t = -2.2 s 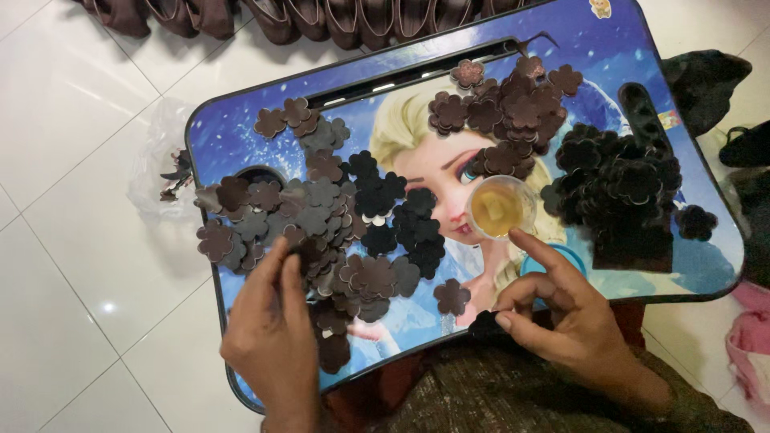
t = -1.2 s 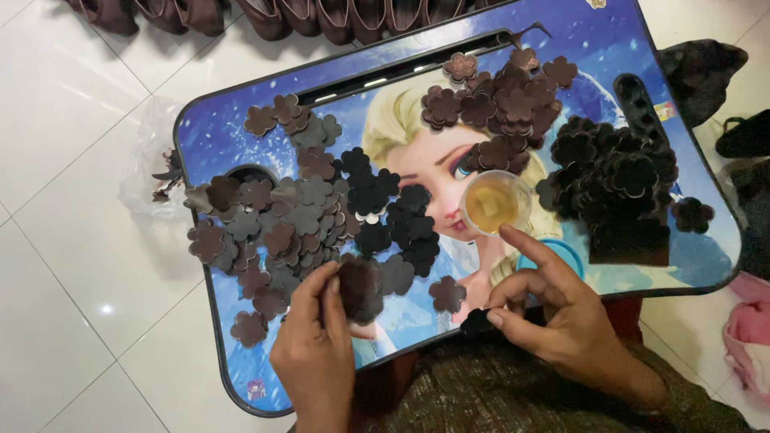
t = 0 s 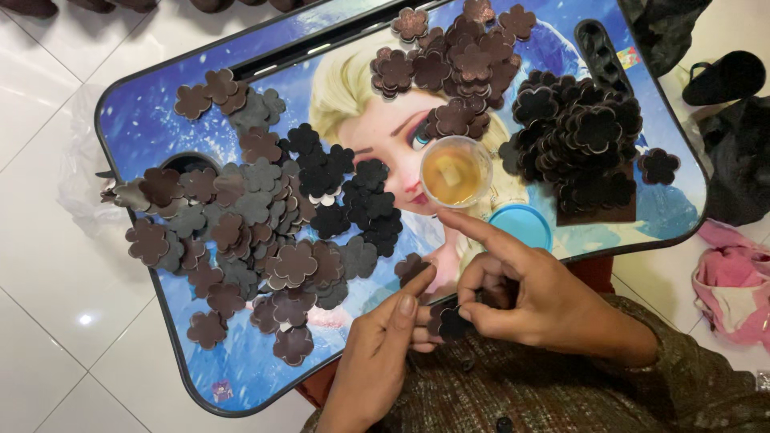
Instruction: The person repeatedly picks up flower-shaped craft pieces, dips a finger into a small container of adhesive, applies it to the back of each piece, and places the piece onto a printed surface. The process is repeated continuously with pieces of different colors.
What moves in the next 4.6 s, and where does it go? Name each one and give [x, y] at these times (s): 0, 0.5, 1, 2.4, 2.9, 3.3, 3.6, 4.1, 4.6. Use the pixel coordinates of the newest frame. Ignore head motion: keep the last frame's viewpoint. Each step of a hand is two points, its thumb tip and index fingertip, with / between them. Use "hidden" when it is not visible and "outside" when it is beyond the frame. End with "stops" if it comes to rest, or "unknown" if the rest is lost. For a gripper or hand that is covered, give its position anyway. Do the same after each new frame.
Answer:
black flower cutout with white back: [454, 322] [448, 324] [443, 314] [440, 302] [445, 299] [442, 304] [439, 302] [447, 302] [470, 282]
left hand: [408, 295]/[429, 271] [409, 300]/[431, 277] [443, 334]/[425, 266] [437, 315]/[389, 249] [403, 297]/[372, 246] [430, 301]/[383, 243] [430, 299]/[380, 242] [446, 310]/[409, 253] [458, 304]/[415, 244]
right hand: [471, 317]/[438, 211] [466, 318]/[441, 219] [459, 317]/[447, 219] [458, 307]/[459, 212] [462, 301]/[467, 205] [467, 301]/[470, 207] [459, 318]/[460, 213] [467, 315]/[460, 218] [489, 294]/[496, 196]

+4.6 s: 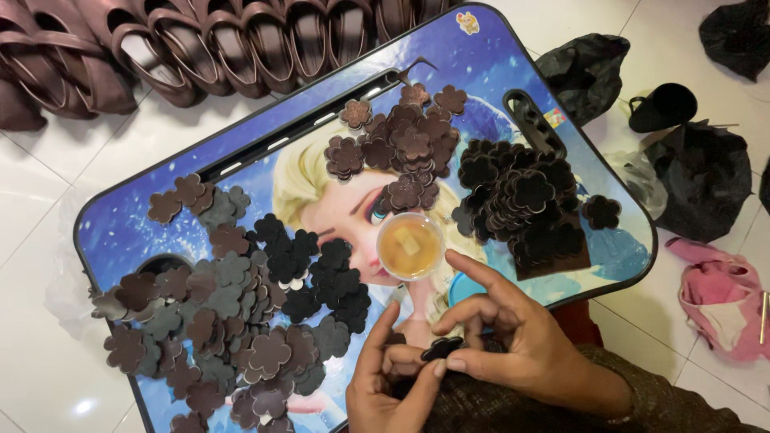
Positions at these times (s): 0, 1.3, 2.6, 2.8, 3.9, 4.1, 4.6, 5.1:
black flower cutout with white back: [442, 349] [530, 191] stops
black flower cutout with white back: hidden hidden [349, 325] [356, 330] [377, 330] [379, 328] [402, 340] [403, 344]
left hand: [439, 367]/[391, 310] [277, 357]/[247, 339] [339, 333]/[324, 307] [350, 340]/[333, 317] [367, 339]/[352, 314] [368, 338]/[353, 310] [386, 349]/[362, 313] [385, 353]/[342, 310]
right hand: [459, 362]/[454, 260] [501, 256]/[528, 200] [397, 304]/[404, 246] [401, 305]/[409, 244] [422, 330]/[430, 270] [425, 331]/[433, 279] [435, 360]/[399, 347] [432, 365]/[395, 352]

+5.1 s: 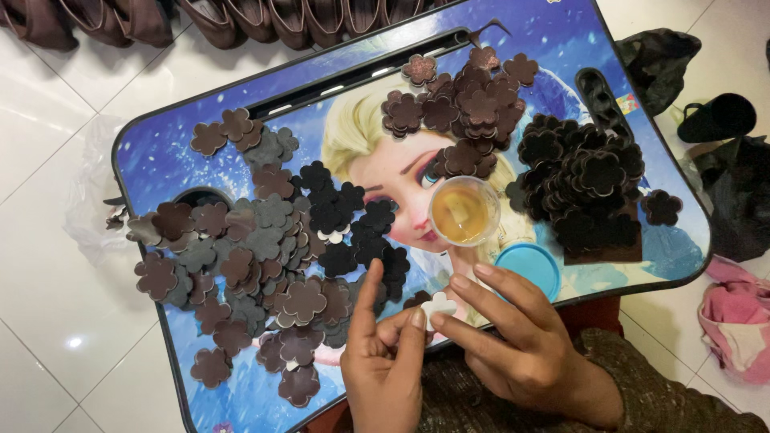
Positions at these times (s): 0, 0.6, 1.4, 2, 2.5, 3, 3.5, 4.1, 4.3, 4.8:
black flower cutout with white back: [438, 312] [439, 313] [454, 320] [445, 328] [448, 331] [458, 334] [453, 337] [450, 336] [446, 331] [443, 330]
brown flower cutout: [303, 300] [303, 300] [303, 300] [284, 319] [335, 324] [432, 321] [440, 329] hidden hidden hidden
left hand: [419, 318]/[376, 271] [423, 317]/[382, 270] [312, 302]/[283, 288] [295, 306]/[272, 302] [340, 321]/[331, 309] [395, 319]/[427, 296] [414, 325]/[448, 308] [420, 326]/[432, 291] [450, 340]/[426, 286] [442, 338]/[410, 282]
right hand: [470, 334]/[440, 315] [484, 305]/[468, 286] [483, 327]/[501, 248] [470, 333]/[481, 253] [474, 332]/[486, 246] [480, 330]/[486, 232] [468, 333]/[476, 234] [464, 332]/[474, 234] [462, 335]/[473, 238] [463, 334]/[479, 238]

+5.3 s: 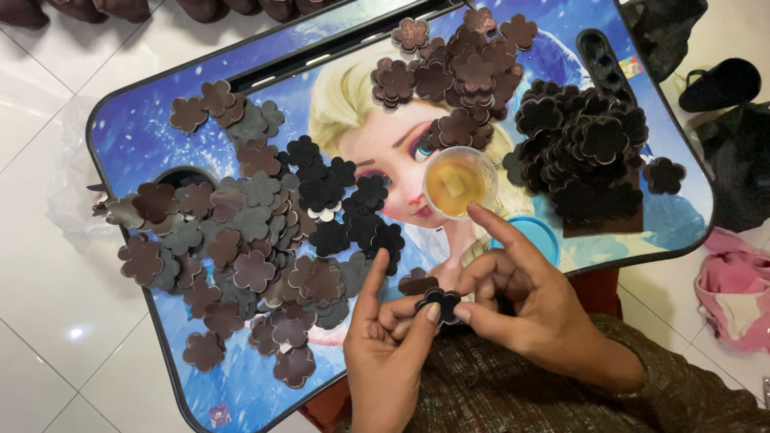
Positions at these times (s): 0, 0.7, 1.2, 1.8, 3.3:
black flower cutout with white back: [442, 307] [446, 304] [450, 304] [479, 299] [600, 137]
left hand: [431, 312]/[381, 259] [410, 303]/[362, 256] [434, 311]/[374, 258] [442, 329]/[384, 266] [327, 288]/[294, 269]
right hand: [463, 315]/[472, 212] [461, 307]/[467, 212] [462, 315]/[468, 213] [493, 298]/[510, 207] [475, 240]/[479, 185]

